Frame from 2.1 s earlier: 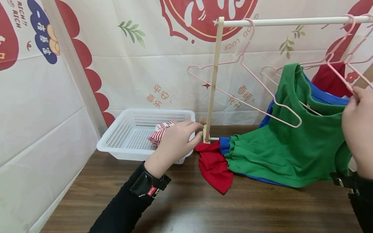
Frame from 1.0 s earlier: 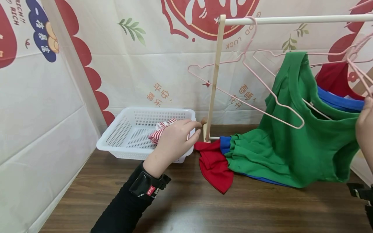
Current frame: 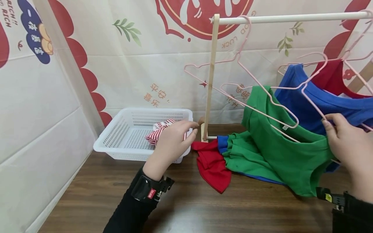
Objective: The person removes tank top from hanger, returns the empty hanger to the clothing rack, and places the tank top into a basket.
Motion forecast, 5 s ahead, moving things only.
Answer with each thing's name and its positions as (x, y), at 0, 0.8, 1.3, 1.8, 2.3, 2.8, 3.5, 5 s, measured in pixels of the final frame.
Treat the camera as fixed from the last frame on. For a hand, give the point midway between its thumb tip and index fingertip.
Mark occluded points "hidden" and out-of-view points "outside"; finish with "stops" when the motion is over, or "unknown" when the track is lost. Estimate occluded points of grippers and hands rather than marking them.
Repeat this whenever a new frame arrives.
green tank top: (279, 149) (277, 157) (272, 158) (269, 160) (264, 159) (260, 160) (258, 157) (254, 149)
pink wire hanger: (296, 115) (282, 129) (262, 135) (253, 143) (245, 146) (240, 150) (241, 142) (243, 122)
left hand: (203, 128) (196, 127) (206, 130) (210, 138) (206, 139) (206, 152) (204, 147) (198, 125)
right hand: (332, 120) (319, 131) (301, 137) (294, 140) (287, 141) (279, 142) (280, 136) (250, 107)

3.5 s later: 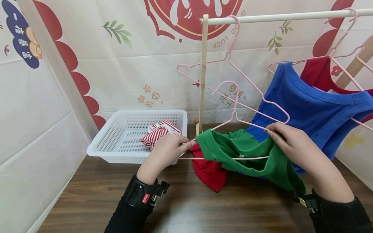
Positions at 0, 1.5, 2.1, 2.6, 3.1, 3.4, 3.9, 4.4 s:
green tank top: (251, 155) (246, 147) (242, 143) (234, 135) (227, 126) (228, 131) (228, 136) (234, 147)
pink wire hanger: (234, 140) (235, 121) (233, 114) (247, 105) (255, 105) (252, 104) (244, 105) (242, 109)
left hand: (198, 147) (190, 125) (200, 106) (179, 92) (164, 87) (168, 93) (180, 104) (192, 108)
right hand: (272, 133) (241, 106) (236, 100) (251, 90) (273, 84) (274, 86) (262, 87) (255, 90)

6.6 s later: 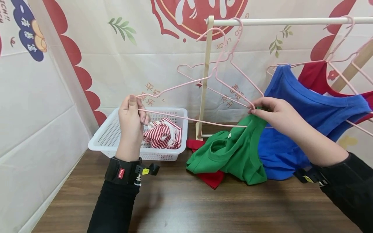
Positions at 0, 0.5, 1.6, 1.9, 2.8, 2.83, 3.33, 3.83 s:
green tank top: (234, 153) (234, 154) (232, 169) stops
pink wire hanger: (210, 100) (200, 99) (199, 97) (205, 101) (223, 98) (224, 98) (247, 90) (281, 82)
left hand: (141, 99) (132, 98) (130, 99) (140, 99) (150, 93) (151, 93) (169, 99) (181, 114)
right hand: (257, 108) (260, 114) (264, 114) (261, 114) (281, 120) (282, 120) (303, 118) (329, 113)

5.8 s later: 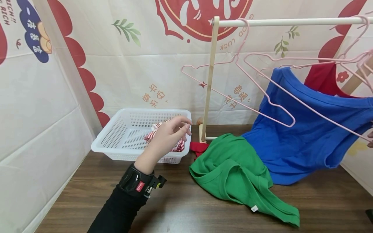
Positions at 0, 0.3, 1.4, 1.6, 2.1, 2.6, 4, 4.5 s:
pink wire hanger: hidden hidden (272, 83) (267, 83) (254, 84) (252, 85) (258, 88) (258, 87)
left hand: (197, 126) (205, 132) (216, 135) (217, 135) (218, 137) (219, 138) (218, 141) (223, 149)

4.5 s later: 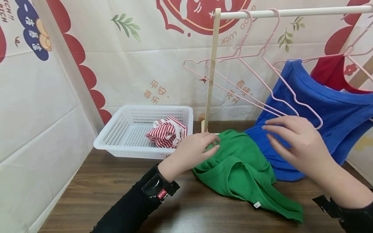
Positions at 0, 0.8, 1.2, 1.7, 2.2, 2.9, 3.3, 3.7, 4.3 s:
green tank top: (240, 169) (240, 169) (240, 169) (240, 169) (240, 169) (240, 165) (232, 151) (226, 137) (214, 143)
left hand: (225, 145) (231, 165) (230, 174) (227, 178) (228, 173) (229, 147) (218, 129) (210, 112) (209, 114)
right hand: (272, 133) (253, 161) (253, 164) (253, 166) (255, 167) (260, 157) (263, 150) (261, 146) (255, 144)

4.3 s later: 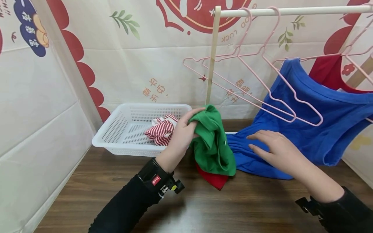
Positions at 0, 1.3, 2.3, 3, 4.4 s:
green tank top: (213, 142) (217, 152) (217, 153) (217, 151) (215, 127)
left hand: (208, 113) (221, 154) (220, 158) (220, 150) (204, 110)
right hand: (254, 143) (247, 147) (246, 147) (241, 147) (252, 126)

